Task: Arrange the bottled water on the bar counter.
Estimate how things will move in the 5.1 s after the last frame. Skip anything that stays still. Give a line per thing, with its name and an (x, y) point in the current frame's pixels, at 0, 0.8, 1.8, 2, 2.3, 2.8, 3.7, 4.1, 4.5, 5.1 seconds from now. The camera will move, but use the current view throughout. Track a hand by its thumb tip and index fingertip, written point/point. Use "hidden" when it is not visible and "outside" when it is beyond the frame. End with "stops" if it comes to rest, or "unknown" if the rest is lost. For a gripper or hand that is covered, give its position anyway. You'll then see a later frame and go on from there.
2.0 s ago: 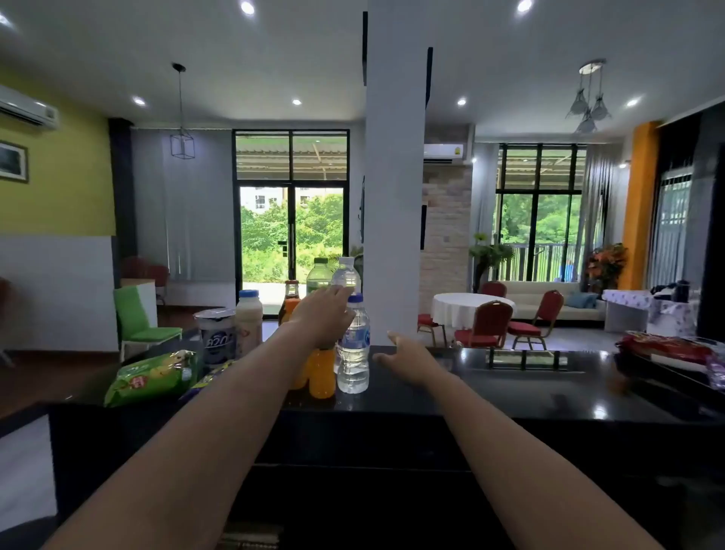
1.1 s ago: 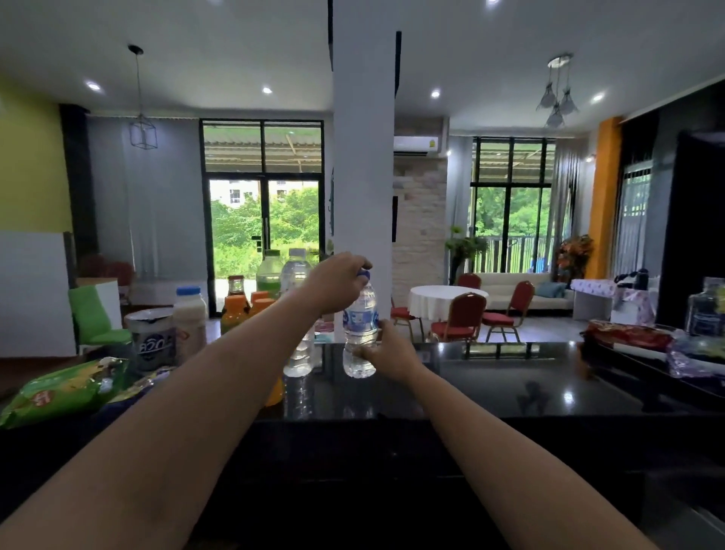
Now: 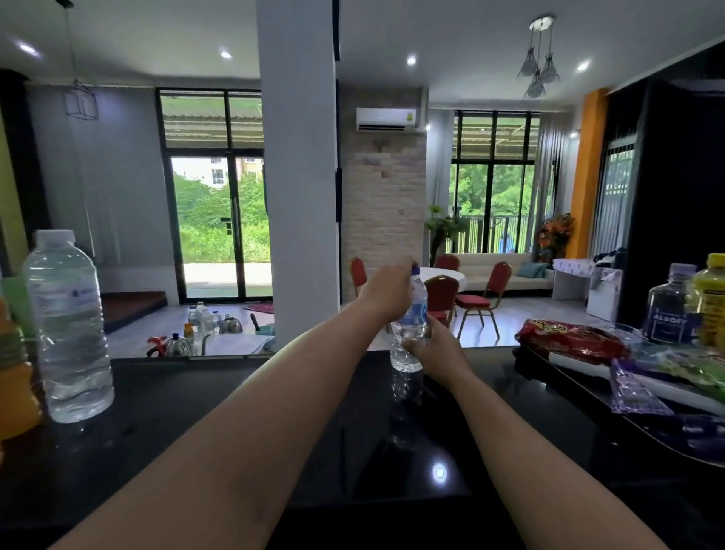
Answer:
tall white-capped water bottle: (68, 329) (68, 329) (68, 329) (68, 329) (66, 323) (139, 328) (355, 307) (364, 307) (368, 305) (363, 302)
left hand: (408, 282)/(414, 269) (403, 289)/(411, 267) (33, 246)/(33, 214) (33, 246)/(50, 224) (44, 228)/(69, 222) (128, 234)/(139, 215) (359, 230)/(353, 221) (367, 238)/(366, 228) (369, 237)/(370, 225) (269, 257)/(273, 227)
right hand: (401, 341)/(416, 317) (396, 347)/(413, 318) (70, 381)/(141, 334) (36, 381)/(96, 346) (33, 380)/(95, 340) (111, 380)/(154, 348) (347, 349)/(362, 308) (350, 355)/(385, 322) (356, 353)/(388, 327) (325, 353)/(344, 323)

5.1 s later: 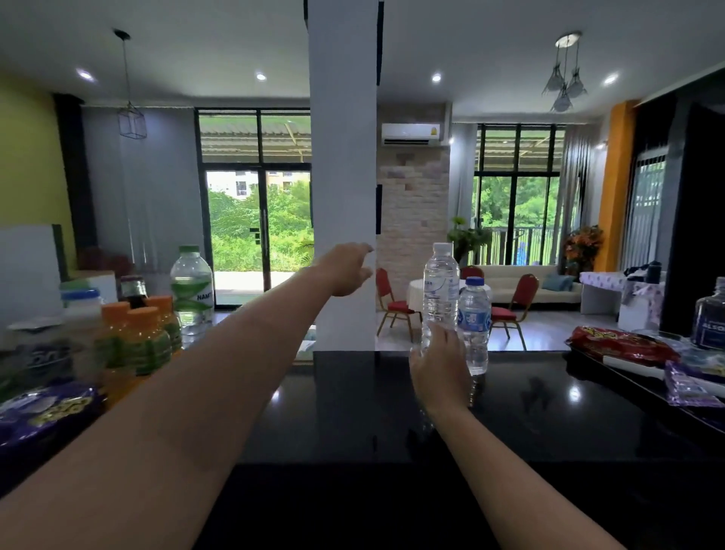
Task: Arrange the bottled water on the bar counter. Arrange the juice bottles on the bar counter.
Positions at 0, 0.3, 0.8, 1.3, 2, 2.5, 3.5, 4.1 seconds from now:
green-label water bottle: (193, 296) (193, 296) (193, 296) (206, 300) (371, 317) (403, 314) (401, 311) (388, 320)
left hand: (371, 267)/(370, 242) (239, 257)/(235, 229) (193, 251)/(189, 228) (214, 240)/(214, 233) (371, 250)/(370, 249) (409, 252)/(410, 246) (387, 262)/(388, 239) (164, 275)/(174, 253)
right hand: (415, 347)/(430, 324) (307, 339)/(329, 316) (195, 352)/(219, 326) (197, 347)/(218, 326) (365, 364)/(378, 337) (391, 351)/(418, 334) (399, 347)/(419, 333) (254, 342)/(263, 318)

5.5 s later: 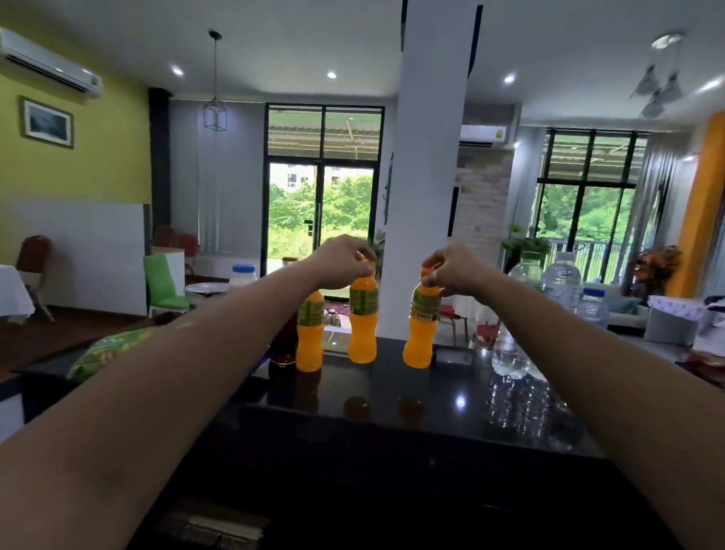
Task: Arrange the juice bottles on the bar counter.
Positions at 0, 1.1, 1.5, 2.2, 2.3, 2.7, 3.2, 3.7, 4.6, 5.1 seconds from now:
orange juice bottle: (423, 320) (487, 331) (495, 321) (493, 326) (494, 325) (486, 323) (476, 321) stops
orange juice bottle: (362, 314) (459, 333) (481, 340) stops
orange juice bottle: (310, 330) (310, 330) (310, 330) (310, 330) (310, 330) (310, 330) (310, 330) (308, 324) (502, 358) (504, 355)
left hand: (373, 267)/(374, 259) (472, 297)/(464, 293) (489, 299)/(472, 298) (503, 303)/(487, 292) (503, 304)/(488, 293) (489, 290)/(470, 277) (328, 280)/(323, 264) (316, 283)/(311, 273) (525, 306)/(492, 308) (521, 306)/(501, 307)
right hand: (423, 281)/(424, 270) (482, 290)/(490, 292) (489, 283)/(495, 292) (505, 303)/(492, 291) (506, 303)/(491, 293) (495, 278)/(485, 273) (376, 317)/(379, 298) (290, 344)/(313, 330) (481, 370)/(499, 352) (488, 367)/(509, 342)

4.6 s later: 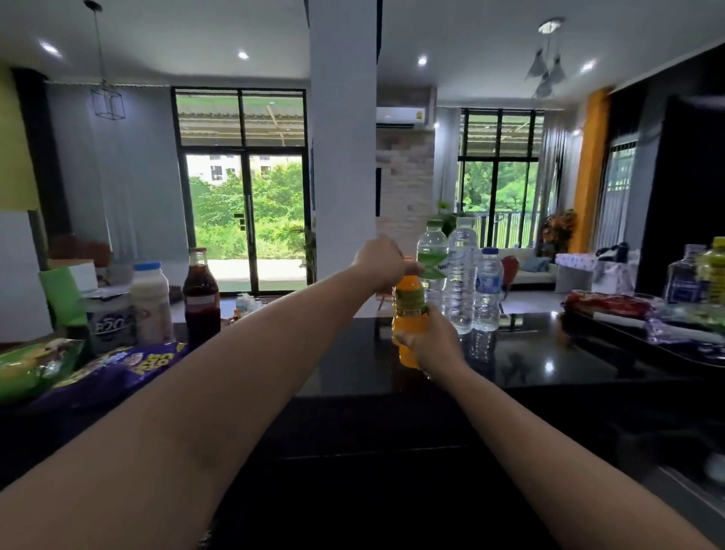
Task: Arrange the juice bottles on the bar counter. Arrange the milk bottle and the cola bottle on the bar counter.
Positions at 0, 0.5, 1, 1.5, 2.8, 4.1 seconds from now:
milk bottle with blue cap: (152, 306) (152, 306) (152, 306) (152, 306) (152, 306) (326, 296)
glass cola bottle: (202, 301) (202, 301) (202, 301) (202, 301) (202, 301) (367, 282)
left hand: (426, 267)/(401, 273) (425, 268)/(411, 272) (415, 269)/(407, 263) (413, 272)/(410, 261) (146, 260)/(132, 239) (329, 261)/(331, 251)
right hand: (396, 331)/(410, 313) (405, 328)/(422, 303) (400, 325)/(415, 308) (401, 324)/(418, 305) (186, 262)/(211, 232) (357, 246)/(363, 240)

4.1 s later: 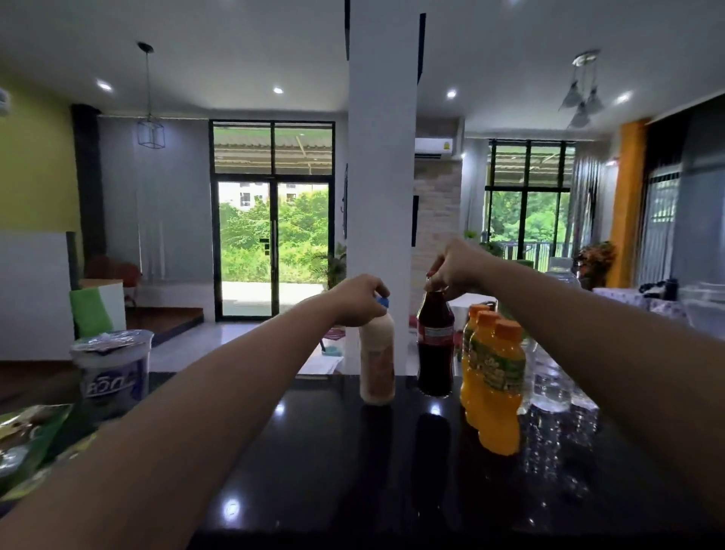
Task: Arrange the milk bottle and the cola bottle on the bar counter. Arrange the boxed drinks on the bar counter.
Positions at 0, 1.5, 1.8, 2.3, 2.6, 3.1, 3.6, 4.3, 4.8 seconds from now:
milk bottle with blue cap: (377, 352) (412, 370) stops
glass cola bottle: (435, 338) (442, 359) (442, 344) stops
pink and red drink carton: hidden hidden hidden outside outside outside outside outside (337, 484)
orange drink carton: hidden hidden hidden outside outside outside outside outside (407, 479)
left hand: (385, 308)/(386, 294) (383, 322)/(372, 307) (371, 424)/(353, 374) outside outside outside outside outside (326, 510)/(339, 429)
right hand: (424, 291)/(429, 283) (431, 304)/(439, 300) (415, 398)/(424, 358) outside outside outside outside outside (416, 493)/(393, 421)

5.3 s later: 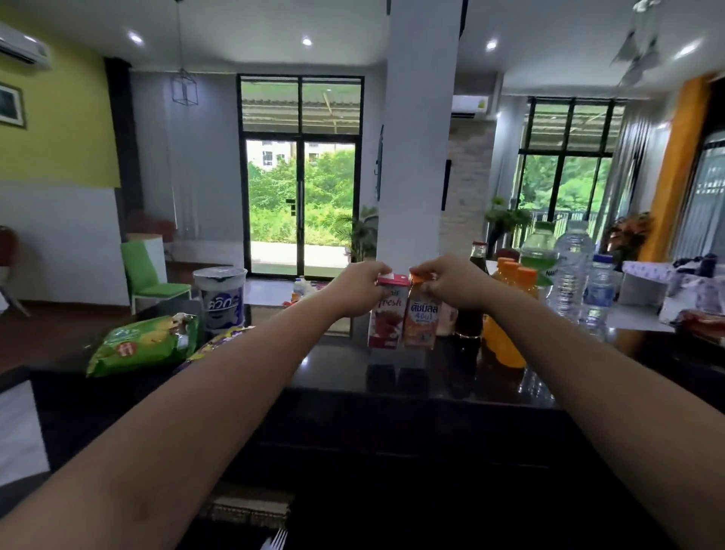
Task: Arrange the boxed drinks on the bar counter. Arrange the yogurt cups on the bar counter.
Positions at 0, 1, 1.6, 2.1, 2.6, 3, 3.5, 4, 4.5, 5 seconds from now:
pink and red drink carton: (387, 313) (390, 306) (392, 302) (374, 301) stops
purple and white lidded cup: (221, 299) (221, 299) (221, 299) (221, 299) (221, 299) (218, 301) (270, 288) (348, 307) stops
left hand: (387, 289)/(389, 270) (380, 299)/(388, 270) (383, 299)/(389, 269) (364, 299)/(372, 260) (242, 285)/(229, 254) (208, 290)/(206, 269) (261, 269)/(259, 257) (340, 287)/(338, 278) (344, 290)/(338, 279) (338, 296)/(341, 275)
right hand: (423, 286)/(411, 269) (420, 290)/(417, 284) (423, 291)/(413, 269) (419, 286)/(413, 265) (300, 287)/(305, 259) (235, 284)/(234, 264) (282, 267)/(279, 265) (354, 285)/(352, 280) (355, 284)/(350, 279) (359, 290)/(358, 273)

